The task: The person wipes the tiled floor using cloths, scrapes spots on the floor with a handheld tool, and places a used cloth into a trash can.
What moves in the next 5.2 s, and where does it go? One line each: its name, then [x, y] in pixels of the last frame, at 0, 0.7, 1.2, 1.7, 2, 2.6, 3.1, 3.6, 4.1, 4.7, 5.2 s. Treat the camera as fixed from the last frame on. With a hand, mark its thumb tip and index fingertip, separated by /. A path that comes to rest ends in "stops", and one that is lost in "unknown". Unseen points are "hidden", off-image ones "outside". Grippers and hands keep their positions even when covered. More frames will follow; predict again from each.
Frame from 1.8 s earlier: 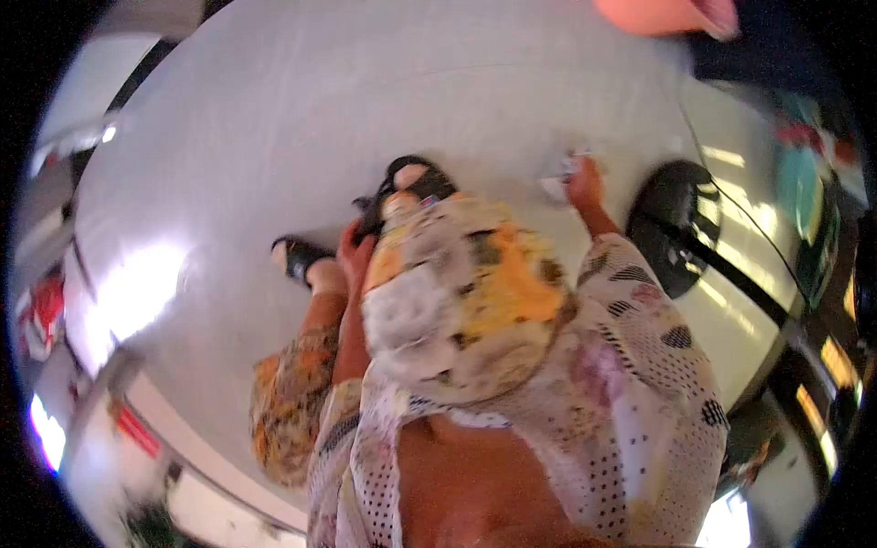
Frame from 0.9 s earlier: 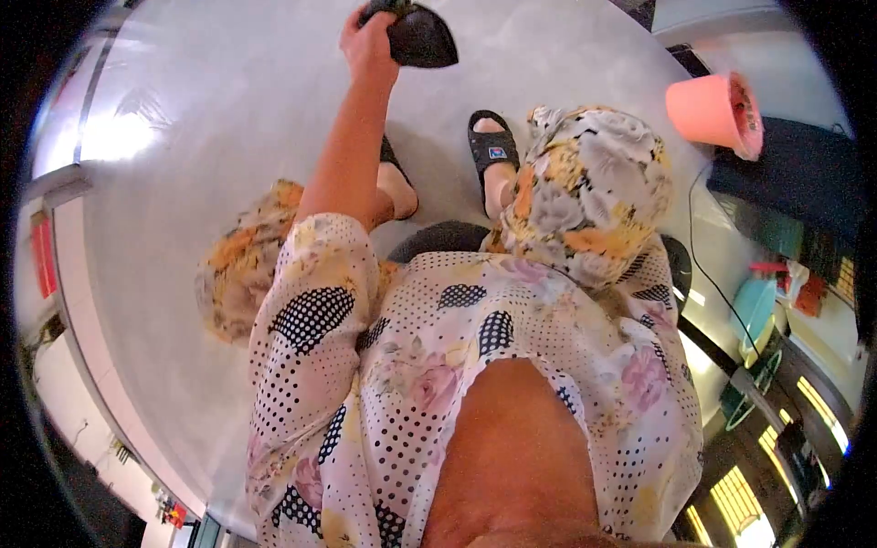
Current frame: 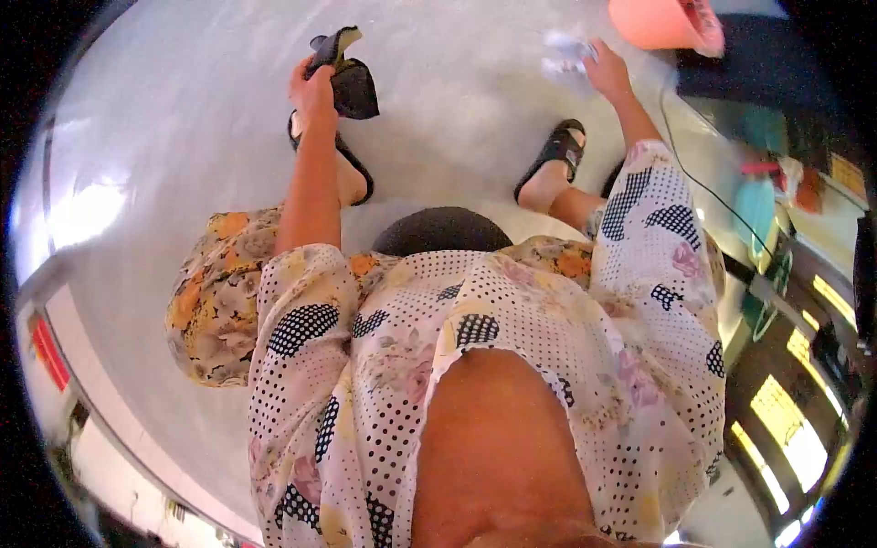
dark gray cloth: [345, 74] [306, 136] [293, 260] [284, 307] [282, 288] [433, 118] [308, 92] [378, 93] [301, 50] [419, 37] [393, 23]
white cloth: [567, 58] [585, 125] [587, 122] [594, 125] [605, 127] [599, 118] [598, 125] [601, 131] [600, 132] [596, 132] [593, 130]
left hand: [331, 66]/[320, 55] [299, 127]/[294, 112] [269, 252]/[267, 253] [257, 304]/[245, 306] [291, 268]/[270, 263] [414, 130]/[424, 110] [287, 97]/[287, 77] [386, 121]/[384, 102] [288, 47]/[293, 34] [407, 61]/[414, 46] [374, 25]/[380, 6]
right hand: [579, 53]/[588, 42] [567, 127]/[582, 119] [572, 124]/[586, 118] [580, 124]/[594, 117] [590, 128]/[604, 118] [581, 122]/[596, 113] [582, 134]/[597, 125] stops

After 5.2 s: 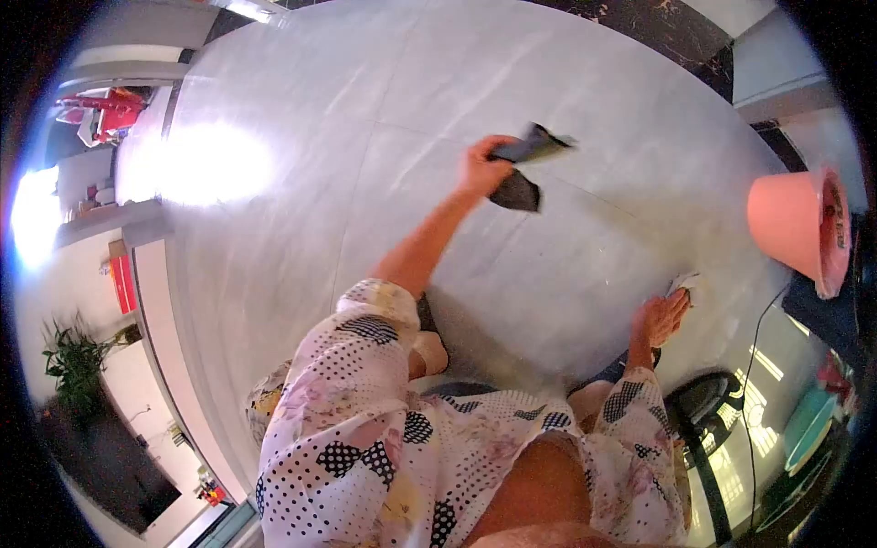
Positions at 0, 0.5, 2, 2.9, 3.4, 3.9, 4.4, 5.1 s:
dark gray cloth: [525, 167] [382, 162] [396, 162] [715, 197] [583, 139] [588, 135] stops
white cloth: [680, 290] [683, 293] [720, 256] [717, 255] [717, 248] [768, 183] [801, 194] [790, 193]
pink trash can with liner: [800, 225] [800, 225] [800, 225] [800, 225] [800, 225] [819, 247] [808, 298] [803, 312]
left hand: [507, 166]/[513, 143] [396, 160]/[366, 142] [393, 144]/[374, 136] [711, 198]/[722, 194] [578, 134]/[583, 116] [577, 132]/[585, 114] stops
right hand: [665, 299]/[684, 289] [666, 304]/[686, 294] [704, 257]/[724, 254] [704, 263]/[723, 256] [711, 259]/[723, 244] [765, 191]/[764, 192] [815, 203]/[820, 201] [794, 186]/[798, 190]

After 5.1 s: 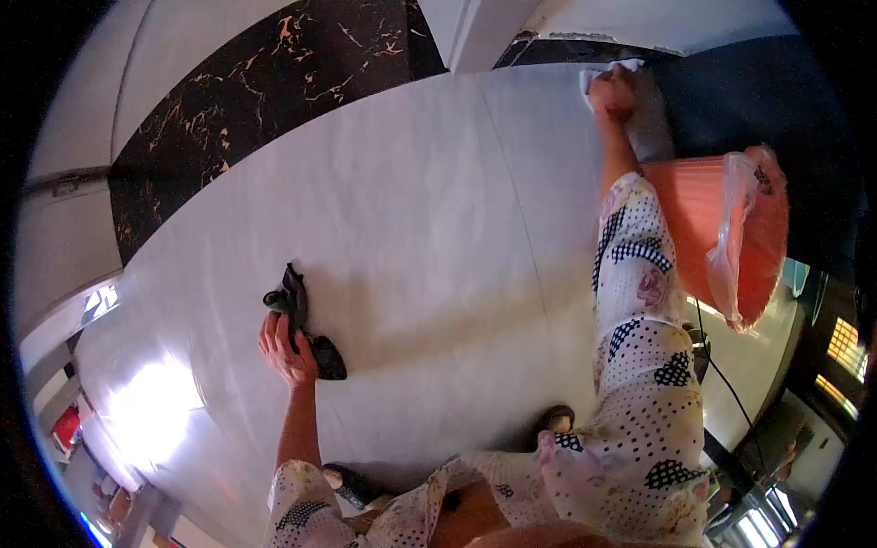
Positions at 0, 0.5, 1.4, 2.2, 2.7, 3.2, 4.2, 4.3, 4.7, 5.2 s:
dark gray cloth: [304, 323] [305, 317] [313, 313] [316, 323] [320, 322] [318, 324] [321, 321] [320, 317] [321, 318] [418, 323]
white cloth: [603, 79] [395, 139] [418, 128] [464, 180] [501, 361] [501, 361] [608, 290] [611, 282] [637, 218] [536, 270]
pink trash can with liner: [713, 230] [713, 230] [713, 230] [713, 230] [713, 230] [676, 167] [661, 172] stops
left hand: [296, 329]/[283, 312] [298, 322]/[286, 307] [305, 316]/[294, 302] [306, 323]/[296, 310] [308, 320]/[296, 306] [307, 322]/[296, 308] [309, 321]/[298, 307] [310, 320]/[300, 305] [311, 320]/[299, 305] [408, 317]/[410, 305]
right hand: [602, 73]/[612, 67] [415, 158]/[400, 149] [435, 146]/[430, 136] [489, 215]/[469, 200] [596, 314]/[595, 297] [637, 253]/[668, 231] [612, 286]/[647, 290] [614, 275]/[650, 283] [645, 214]/[668, 203] [527, 305]/[530, 282]

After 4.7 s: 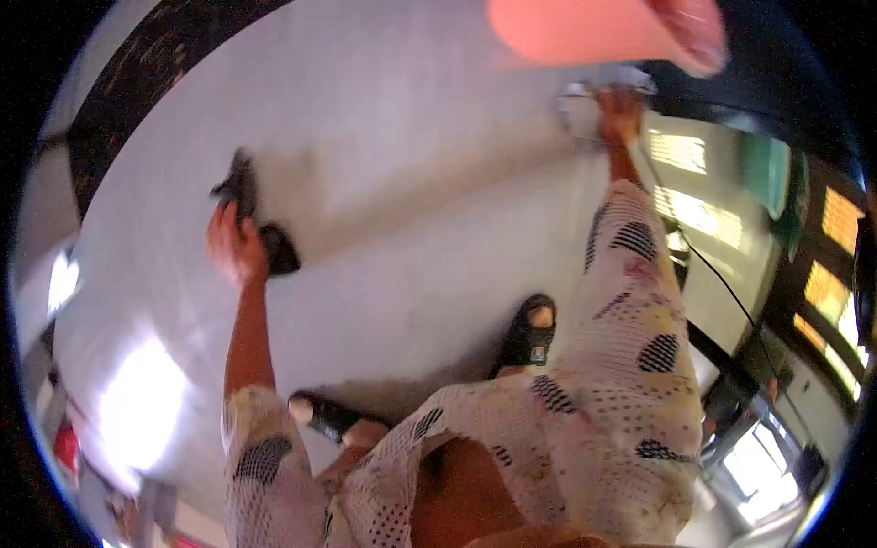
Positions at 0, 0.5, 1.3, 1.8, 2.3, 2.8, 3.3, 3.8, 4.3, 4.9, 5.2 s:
dark gray cloth: [255, 215] [359, 199] [255, 278] [398, 266] [282, 333] [377, 295] [244, 374] [376, 260] [270, 305] [336, 333] [325, 284]
white cloth: [598, 104] [490, 134] [471, 177] [469, 185] [460, 189] [458, 189] [459, 183] [468, 185] [458, 188] stops
left hand: [245, 220]/[231, 202] [347, 192]/[348, 176] [245, 281]/[232, 265] [392, 253]/[397, 233] [296, 327]/[256, 318] [371, 305]/[363, 275] [237, 372]/[225, 366] [366, 273]/[359, 253] [272, 308]/[258, 292] [336, 342]/[334, 320] [326, 301]/[325, 273]
right hand: [605, 95]/[627, 86] [485, 170]/[483, 141] [475, 197]/[489, 165] [478, 196]/[489, 167] [476, 191]/[483, 165] [475, 191]/[481, 163] [469, 192]/[476, 165] [475, 192]/[481, 164] stops

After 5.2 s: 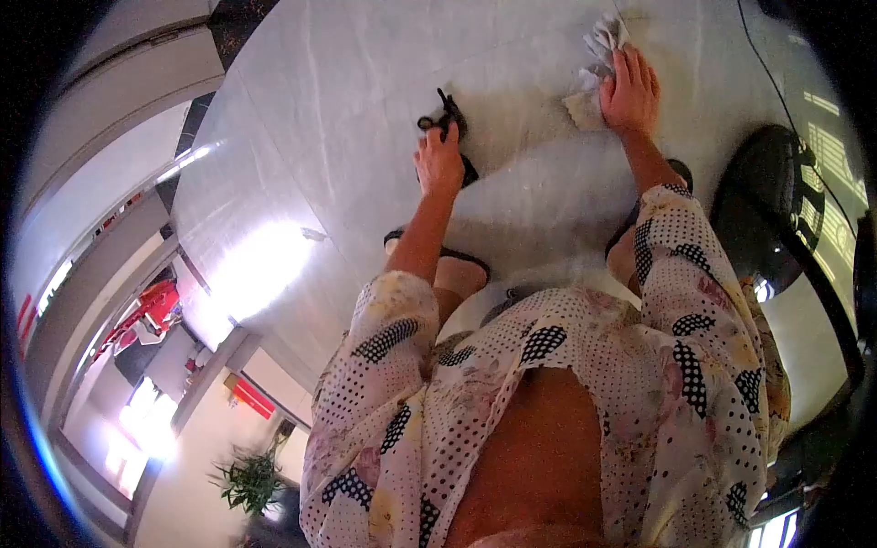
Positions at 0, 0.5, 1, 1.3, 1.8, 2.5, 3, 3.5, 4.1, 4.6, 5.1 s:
dark gray cloth: [449, 134] [441, 120] [443, 171] [444, 166] [446, 158] [453, 177] [448, 177] [446, 160] [454, 192] [440, 175] [442, 172]
left hand: [448, 151]/[452, 124] [437, 133]/[442, 108] [453, 164]/[435, 152] [447, 155]/[425, 149] [448, 156]/[426, 145] [451, 182]/[453, 152] [443, 187]/[449, 150] [444, 165]/[442, 128] [450, 195]/[453, 159] [433, 170]/[422, 136] [433, 162]/[425, 132]

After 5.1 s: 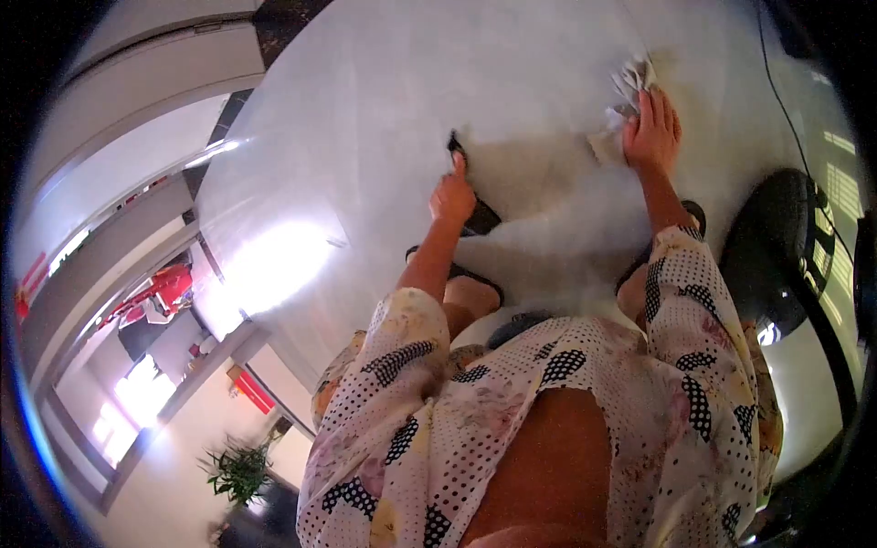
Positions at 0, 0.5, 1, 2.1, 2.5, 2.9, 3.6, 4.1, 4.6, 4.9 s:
dark gray cloth: [470, 195] [391, 177] [326, 190] [325, 224] [323, 64] [374, 129] [326, 126] [322, 124] [333, 192] [327, 127]
left hand: [463, 184]/[457, 154] [404, 192]/[384, 177] [326, 185]/[314, 192] [322, 215]/[312, 219] [342, 73]/[331, 60] [389, 152]/[384, 130] [342, 139]/[329, 115] [335, 132]/[322, 114] [340, 191]/[319, 187] [335, 125]/[316, 118]

